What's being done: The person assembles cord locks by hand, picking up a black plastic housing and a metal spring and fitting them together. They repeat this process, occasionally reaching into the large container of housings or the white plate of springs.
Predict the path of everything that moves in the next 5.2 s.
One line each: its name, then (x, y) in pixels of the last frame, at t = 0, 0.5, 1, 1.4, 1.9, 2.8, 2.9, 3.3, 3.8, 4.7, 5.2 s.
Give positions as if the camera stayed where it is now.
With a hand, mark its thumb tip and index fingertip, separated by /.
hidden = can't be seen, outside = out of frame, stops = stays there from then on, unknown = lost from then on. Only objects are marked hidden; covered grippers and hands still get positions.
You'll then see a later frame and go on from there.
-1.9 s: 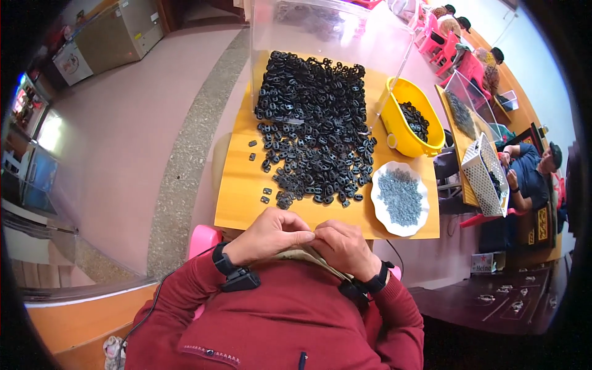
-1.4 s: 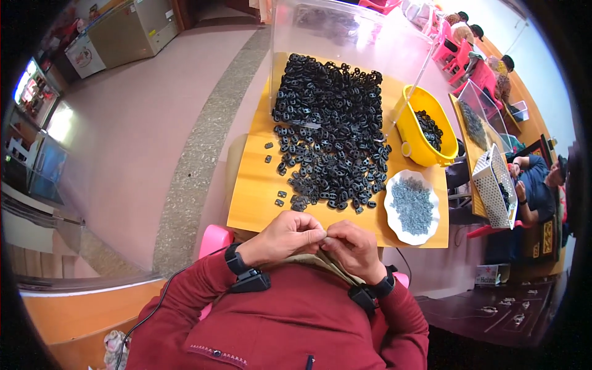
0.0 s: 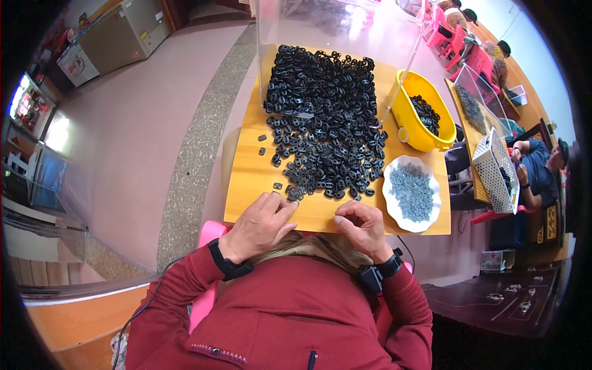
small black cord lock insert: hidden hidden hidden hidden (295, 205) (303, 207) (305, 209) (313, 215) (319, 221) stops
left hand: (292, 225)/(295, 207) (293, 233)/(297, 214) (291, 233)/(298, 220) (291, 235)/(294, 229) (291, 210)/(292, 206) (297, 206)/(299, 200) (298, 207)/(301, 202) (306, 213)/(309, 210) (311, 219)/(316, 215) stops
right hand: (338, 219)/(339, 217) (337, 220)/(337, 217) (326, 222)/(326, 217) (330, 218)/(332, 214) (334, 217)/(334, 213) (334, 215)/(334, 213) (333, 215)/(333, 214) (329, 218)/(328, 215) (327, 220)/(326, 219) (328, 222)/(327, 220) (325, 225)/(325, 225)

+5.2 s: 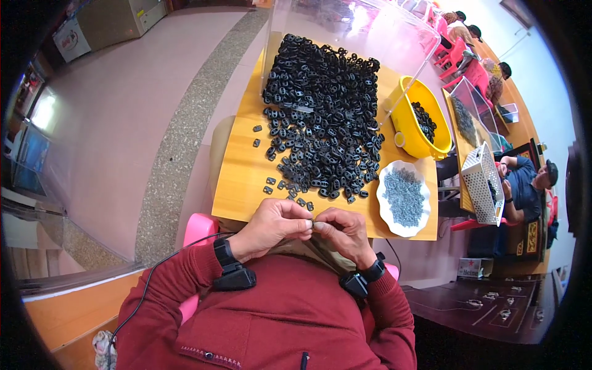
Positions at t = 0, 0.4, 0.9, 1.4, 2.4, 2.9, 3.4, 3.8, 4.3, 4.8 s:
black oval cord lock housing: hidden hidden hidden (333, 195) (334, 195) (335, 196) (341, 201) (338, 206) (334, 209) (333, 208)
right hand: (317, 224)/(317, 224) (320, 223)/(318, 223) (321, 223)/(319, 220) (359, 210)/(358, 207) (333, 203)/(335, 199) (337, 203)/(341, 196) (345, 204)/(341, 194) (340, 212)/(339, 198) (335, 216)/(334, 201) (334, 215)/(335, 200)

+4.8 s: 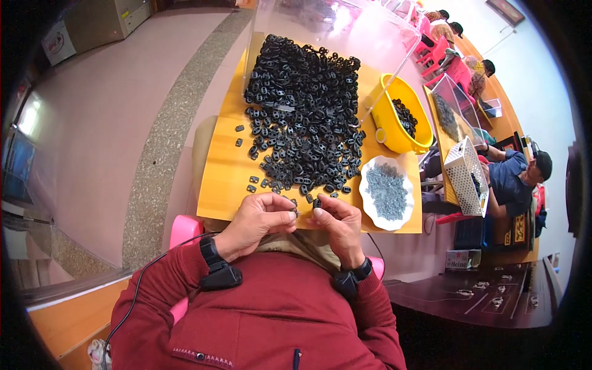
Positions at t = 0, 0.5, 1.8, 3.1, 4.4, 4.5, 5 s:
black oval cord lock housing: (316, 204) (316, 203) (305, 215) (305, 213) (304, 221) (304, 219) (438, 134)
right hand: (318, 211)/(318, 196) (320, 209)/(318, 200) (307, 223)/(303, 206) (309, 221)/(306, 204) (306, 229)/(299, 215) (306, 228)/(299, 214) (431, 141)/(436, 131)

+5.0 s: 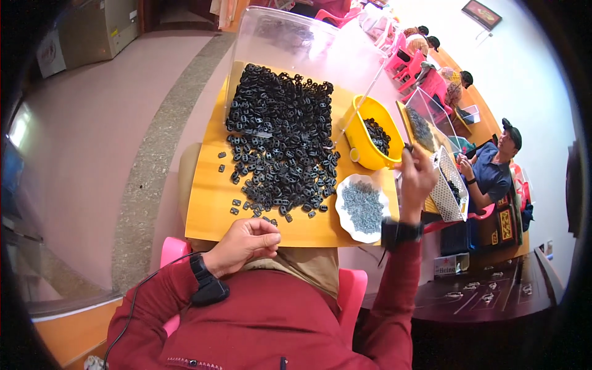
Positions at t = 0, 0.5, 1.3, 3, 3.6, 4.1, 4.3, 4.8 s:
small black cord lock insert: hidden (258, 210) (260, 215) (273, 233) (274, 238) (271, 234) stops
left hand: (275, 236)/(277, 235) (252, 210)/(253, 213) (257, 216)/(257, 217) (269, 233)/(273, 232) stops
right hand: (401, 155)/(406, 145) (291, 231)/(291, 222) (281, 234)/(282, 228) (280, 232)/(271, 225) (280, 238)/(274, 228) (300, 226)/(297, 218) (299, 227)/(298, 220) (292, 223)/(294, 217)

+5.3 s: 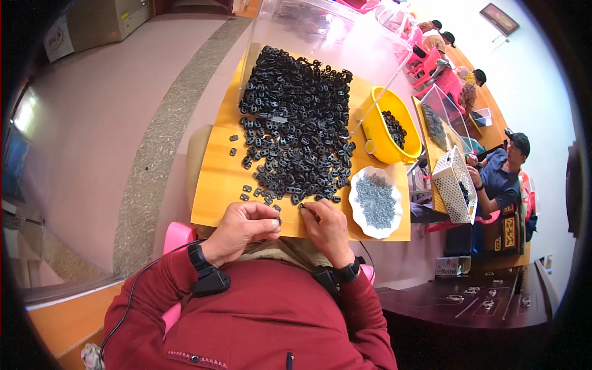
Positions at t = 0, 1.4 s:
right hand: (305, 211)/(308, 208) (350, 213)/(358, 205)

